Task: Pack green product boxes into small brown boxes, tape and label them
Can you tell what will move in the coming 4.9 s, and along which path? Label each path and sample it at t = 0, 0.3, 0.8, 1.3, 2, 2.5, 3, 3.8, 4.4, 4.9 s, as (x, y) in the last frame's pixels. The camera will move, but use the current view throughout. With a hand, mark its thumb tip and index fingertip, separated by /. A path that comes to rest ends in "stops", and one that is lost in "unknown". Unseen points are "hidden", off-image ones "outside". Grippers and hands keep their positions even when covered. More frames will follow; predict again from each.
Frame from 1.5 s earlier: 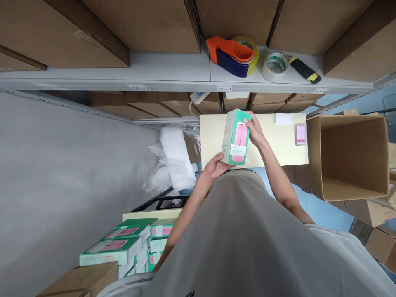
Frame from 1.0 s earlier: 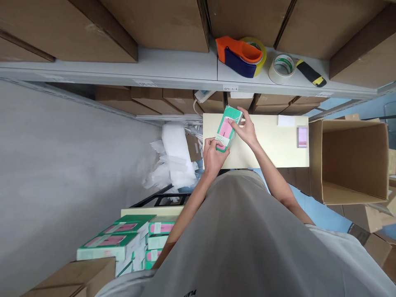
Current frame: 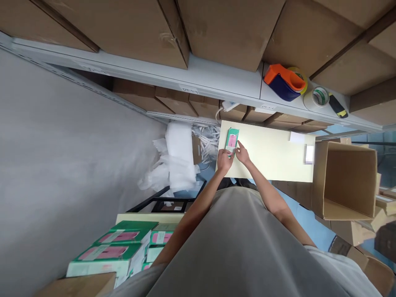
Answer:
small brown cardboard box: hidden hidden outside outside outside outside outside outside outside (255, 200)
left hand: (232, 155)/(231, 155) (225, 159)/(227, 157) (203, 232)/(204, 228) outside outside outside outside outside outside (235, 233)/(231, 228)
right hand: (233, 149)/(234, 142) (237, 152)/(236, 150) (216, 207)/(216, 203) outside/(192, 296) outside outside outside outside outside (295, 207)/(290, 193)

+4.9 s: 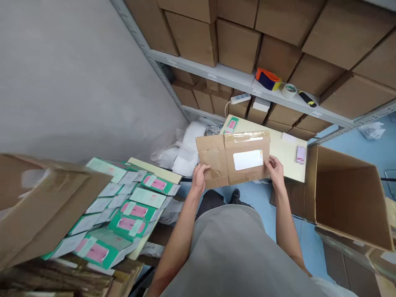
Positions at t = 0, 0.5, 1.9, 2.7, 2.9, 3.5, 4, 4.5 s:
small brown cardboard box: (234, 158) (255, 142) (259, 137) stops
left hand: (208, 166)/(207, 166) (238, 138)/(237, 137) (246, 131)/(246, 130) (253, 129)/(248, 119) (251, 128)/(251, 121) (247, 130)/(247, 131) (247, 131)/(242, 132) (248, 128)/(249, 133)
right hand: (265, 161)/(266, 156) (271, 156)/(274, 159) (274, 137)/(274, 140) (270, 138)/(274, 133) (269, 139)/(274, 130) (272, 133)/(269, 137) (271, 135)/(271, 140) (272, 132)/(265, 136)

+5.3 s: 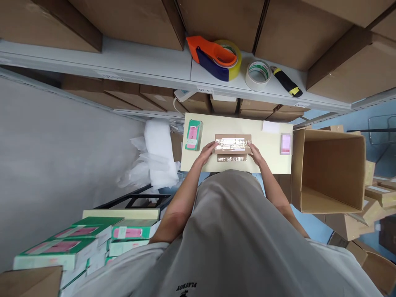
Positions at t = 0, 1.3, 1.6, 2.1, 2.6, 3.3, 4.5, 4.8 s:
orange and blue tape dispenser: (215, 58) (215, 58) (215, 58) (215, 58) (215, 58) (212, 57) (238, 139) (234, 146)
right hand: (248, 142)/(245, 142) (251, 137)/(254, 132) (250, 136)/(254, 131) (247, 136)/(253, 128) (245, 126)/(250, 113) (215, 73)/(218, 61) (230, 149)/(226, 142) (228, 161)/(230, 148)

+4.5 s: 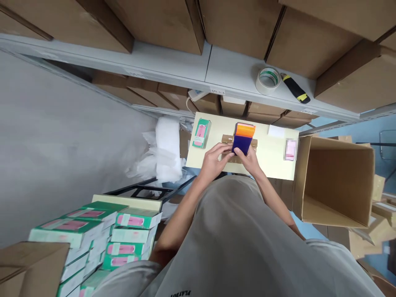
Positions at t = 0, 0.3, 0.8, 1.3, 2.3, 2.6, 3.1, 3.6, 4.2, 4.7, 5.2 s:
small brown cardboard box: (230, 147) (230, 147) (230, 147) (230, 147) (230, 147) (230, 147) (230, 147) (231, 148) (238, 151) (243, 149) (244, 150)
orange and blue tape dispenser: (243, 139) (239, 145) (247, 153) (248, 160) (249, 164) (241, 148) (236, 144) (237, 145) (255, 149) (278, 152) (273, 152)
left hand: (234, 152)/(234, 147) (227, 147)/(226, 133) (236, 162)/(236, 157) (235, 166)/(236, 165) (216, 152)/(214, 155) (213, 144)/(212, 146) (216, 142)/(216, 144) (224, 143)/(222, 143) (226, 146)/(223, 146) stops
right hand: (235, 148)/(232, 141) (233, 159)/(235, 147) (246, 164)/(241, 157) (247, 169)/(242, 165) (250, 175)/(255, 172) (242, 155)/(251, 155) (233, 150)/(244, 150) (234, 152)/(244, 152) (247, 156)/(257, 155) (267, 159)/(277, 159) (263, 156)/(265, 156)

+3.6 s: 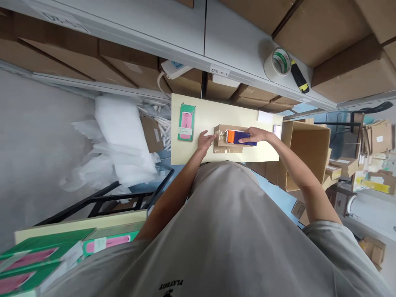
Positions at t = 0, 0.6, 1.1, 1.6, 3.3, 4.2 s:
small brown cardboard box: (229, 139) (240, 142) (244, 139) (245, 139) (238, 145) (236, 139)
orange and blue tape dispenser: (241, 137) (257, 139) (270, 140) (262, 139) (260, 143) (260, 143)
left hand: (218, 133)/(213, 133) (220, 136)/(217, 137) (219, 137)/(215, 137) (218, 137)/(214, 137) (217, 139)/(217, 138) (211, 127)/(213, 128)
right hand: (237, 144)/(244, 142) (250, 146)/(256, 144) (262, 146)/(269, 145) (255, 143)/(256, 143) (248, 141)/(244, 134) (255, 133)/(246, 137)

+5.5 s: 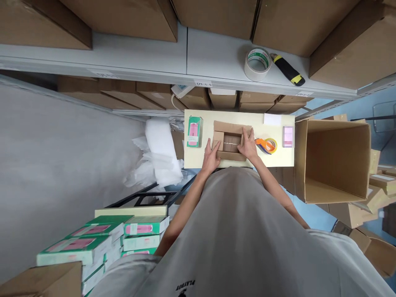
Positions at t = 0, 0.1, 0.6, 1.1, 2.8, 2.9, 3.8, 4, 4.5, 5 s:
small brown cardboard box: (231, 141) (231, 142) (231, 144) (230, 143) (230, 148) (226, 153) (156, 244) (134, 276) (111, 294) (107, 294)
left hand: (219, 158)/(220, 141) (220, 158)/(225, 144) (212, 155)/(214, 142) (211, 148)/(208, 141) (212, 157)/(205, 142) (211, 164)/(203, 149) (161, 269)/(137, 278) outside outside outside
right hand: (239, 146)/(242, 128) (241, 145)/(244, 128) (253, 150)/(255, 141) (249, 150)/(254, 145) (249, 152)/(255, 145) unknown

